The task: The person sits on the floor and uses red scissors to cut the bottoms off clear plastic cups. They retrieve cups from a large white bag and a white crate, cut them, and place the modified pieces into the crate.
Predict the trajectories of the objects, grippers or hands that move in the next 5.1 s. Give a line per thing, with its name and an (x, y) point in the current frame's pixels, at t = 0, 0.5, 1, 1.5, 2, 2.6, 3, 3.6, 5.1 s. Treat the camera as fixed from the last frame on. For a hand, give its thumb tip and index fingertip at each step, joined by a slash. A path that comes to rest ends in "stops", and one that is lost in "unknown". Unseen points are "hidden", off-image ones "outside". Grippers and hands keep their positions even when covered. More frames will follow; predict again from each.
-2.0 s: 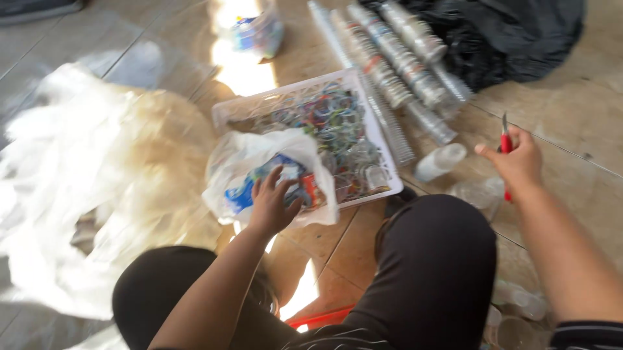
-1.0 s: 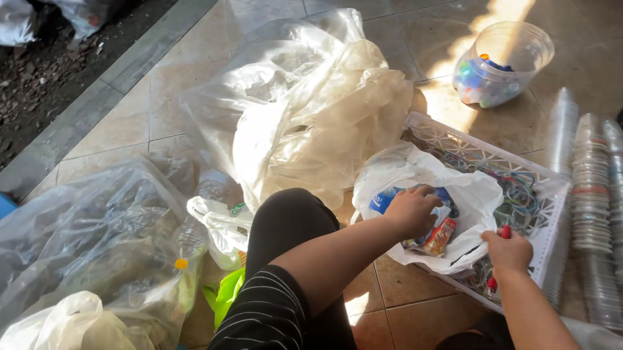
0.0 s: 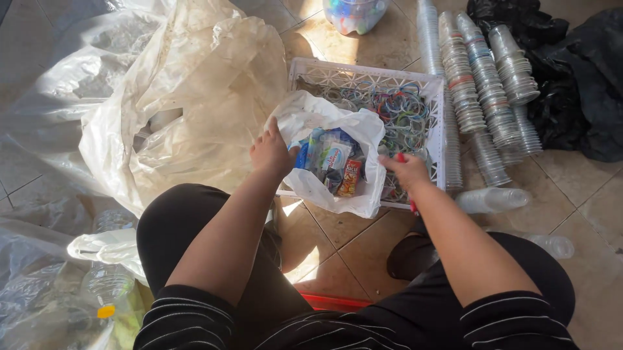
red-handled cutter: (402, 163) (402, 163) (410, 152) (409, 153) (414, 155) (427, 159) (426, 157) (432, 167) hidden
small white plastic bag of labels: (329, 156) (345, 162) (344, 167) (348, 166) (351, 171) (359, 172) (356, 170) (354, 171) hidden
large cream translucent plastic bag: (185, 107) (185, 107) (185, 107) (213, 107) (221, 115) (194, 105) (187, 93) (204, 114) (201, 109)
left hand: (296, 148)/(271, 121) (329, 159)/(295, 127) (240, 153)/(231, 140) (226, 159)/(227, 155) (186, 146)/(191, 141) (81, 45)/(88, 42) (67, 14)/(92, 0) (144, 49)/(147, 35) (218, 81)/(201, 85)
right hand: (382, 159)/(393, 162) (379, 166)/(398, 161) (392, 149)/(397, 155) (391, 153)/(395, 157) (397, 155)/(400, 157) (409, 160)/(411, 163) (409, 161)/(413, 166) (412, 172)/(417, 172) unknown

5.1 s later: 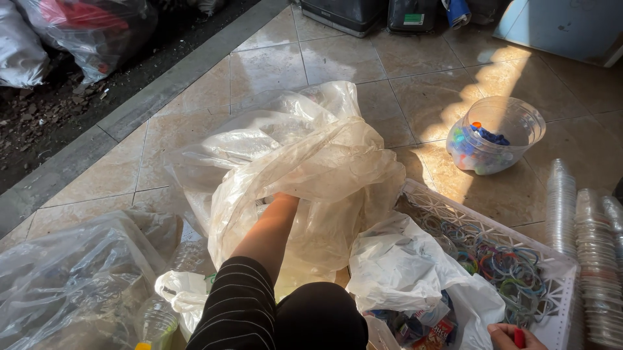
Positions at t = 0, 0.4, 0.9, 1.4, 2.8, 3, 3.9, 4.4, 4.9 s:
red-handled cutter: hidden (517, 325) (502, 330) (571, 346) outside outside outside outside outside
small white plastic bag of labels: hidden (430, 294) (431, 326) (447, 341) stops
large cream translucent plastic bag: (307, 190) (314, 202) (314, 231) stops
short stack of clear cups with colored rims: hidden (298, 203) (304, 257) (483, 329) outside outside outside outside outside
clear plastic cup with red rim: hidden hidden hidden hidden outside (463, 349) outside (483, 345) outside
left hand: (328, 167)/(309, 161) (310, 209)/(282, 194) (297, 279)/(281, 241) (426, 327)/(436, 264) outside/(467, 335) outside/(461, 323) outside/(513, 348) outside/(473, 305) outside/(462, 335)

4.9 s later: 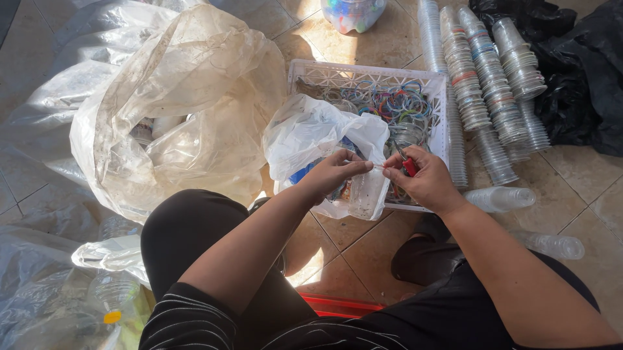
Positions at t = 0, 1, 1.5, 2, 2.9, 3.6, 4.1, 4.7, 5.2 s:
red-handled cutter: (410, 167) (392, 193) (394, 188) (376, 178) (391, 187) (380, 179) (375, 174) (391, 186) (391, 188)
clear plastic cup with red rim: (365, 185) (356, 190) (352, 191) (346, 187) (346, 179) (344, 185) (346, 188) (343, 183) (348, 179)
left hand: (369, 164)/(360, 164) (352, 158)/(352, 165) (352, 160)/(350, 163) (347, 157)/(345, 157) (339, 152)/(338, 154) (341, 158)/(341, 155) (345, 164)/(342, 162) (337, 154)/(335, 155) (336, 153)/(336, 155)
right hand: (382, 177)/(386, 167) (381, 176)/(368, 160) (382, 172)/(367, 162) (368, 171)/(356, 159) (379, 162)/(369, 146) (375, 169)/(361, 160) (370, 167)/(359, 158) (383, 163)/(370, 154) (380, 163)/(366, 153)

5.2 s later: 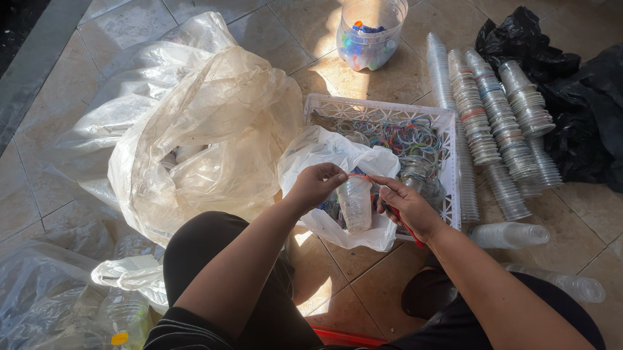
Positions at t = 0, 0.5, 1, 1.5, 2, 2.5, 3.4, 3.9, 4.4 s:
red-handled cutter: (395, 212) (383, 200) (400, 210) (399, 211) (391, 201) (388, 193) (399, 208) (400, 208) (382, 195)

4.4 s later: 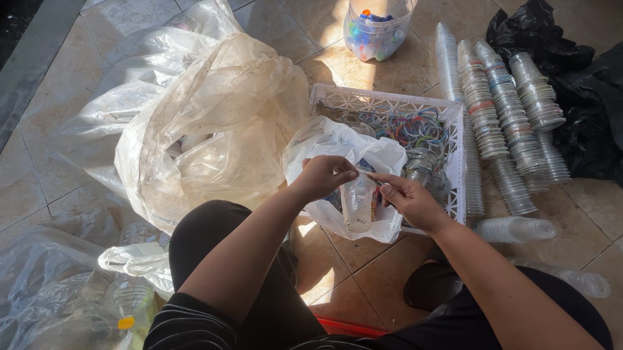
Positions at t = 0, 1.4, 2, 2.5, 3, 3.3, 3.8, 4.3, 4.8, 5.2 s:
red-handled cutter: (387, 189) (405, 205) (396, 199) (401, 194) (406, 192) (400, 194) (403, 192) (400, 178) (429, 166) (570, 158)
clear plastic cup with red rim: (356, 202) (358, 194) (355, 197) (351, 161) (357, 163) (363, 167) (364, 169) (362, 163) (390, 150) (512, 140)
left hand: (355, 173)/(353, 173) (352, 165)/(352, 166) (357, 171)/(356, 169) (331, 146)/(334, 147) (334, 147)/(335, 148) (339, 153)/(339, 153) (341, 157)/(341, 156) (337, 149)/(336, 148) (356, 149)/(352, 143) (355, 165)/(356, 157)
right hand: (383, 185)/(371, 174) (393, 179)/(381, 165) (388, 181)/(376, 171) (380, 191)/(380, 184) (385, 186)/(388, 180) (369, 190)/(388, 175) (374, 192)/(388, 176) (373, 180)/(387, 165) (404, 163)/(416, 151) (533, 157)/(545, 143)

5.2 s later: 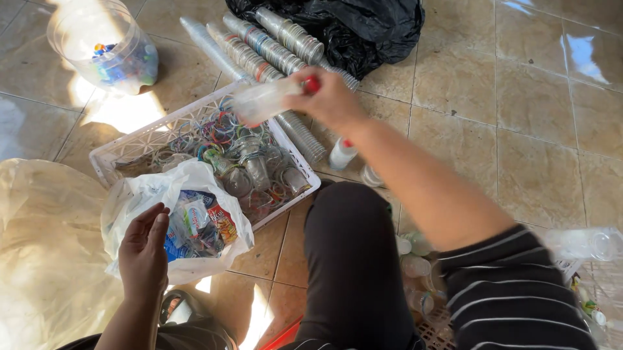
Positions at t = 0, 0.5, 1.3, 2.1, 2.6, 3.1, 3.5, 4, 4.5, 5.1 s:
red-handled cutter: (311, 86) (383, 104) (366, 123) (393, 112) (412, 103) (388, 111) (364, 125) (357, 136) (358, 140) (394, 138)
clear plastic cup with red rim: (265, 101) (364, 119) (356, 134) (375, 124) (393, 119) (368, 124) (352, 137) (345, 148) (345, 145) (335, 131)
upright stack of clear trimmed cups: (343, 154) (343, 154) (343, 143) (354, 137) (367, 134) (350, 137) (341, 144) (336, 153) (335, 151) (330, 139)
left hand: (162, 219)/(163, 208) (179, 220)/(178, 210) (184, 224)/(184, 214) (189, 227)/(189, 219) (189, 226)/(188, 219) (191, 228)/(190, 221) (192, 231)/(190, 224) (202, 229)/(199, 218) (206, 226)/(203, 217) (187, 220)/(182, 212)
right hand: (287, 104)/(291, 85) (371, 118)/(381, 104) (359, 138)/(368, 130) (386, 122)/(389, 109) (408, 114)/(408, 106) (379, 124)/(382, 108) (354, 138)/(361, 126) (348, 150)/(356, 135) (344, 156)/(354, 127) (381, 145)/(386, 142)

